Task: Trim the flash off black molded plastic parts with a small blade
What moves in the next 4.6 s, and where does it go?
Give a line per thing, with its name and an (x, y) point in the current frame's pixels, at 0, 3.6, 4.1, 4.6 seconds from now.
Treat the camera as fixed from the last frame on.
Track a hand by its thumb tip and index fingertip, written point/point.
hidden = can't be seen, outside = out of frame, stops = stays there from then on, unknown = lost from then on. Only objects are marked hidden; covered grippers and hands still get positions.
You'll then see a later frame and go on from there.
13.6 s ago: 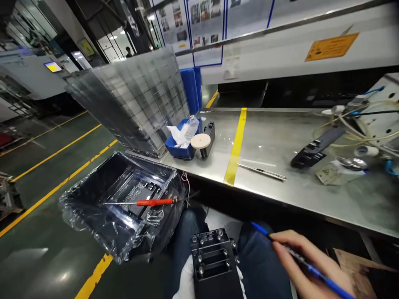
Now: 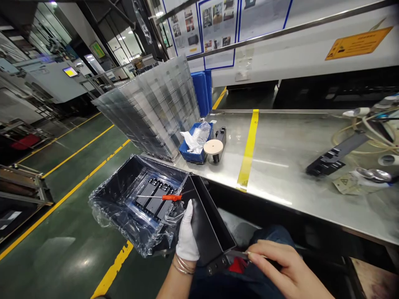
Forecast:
black molded plastic part: (207, 226) (214, 248) (209, 239) (216, 239)
small silver blade knife: (244, 256) (246, 229) (224, 221) (234, 222)
left hand: (192, 202)/(207, 201) (198, 216)/(219, 226) (191, 231)/(202, 238) (209, 231)/(212, 213)
right hand: (253, 258)/(250, 271) (260, 244)/(249, 233) (236, 234)/(225, 220) (248, 233)/(236, 219)

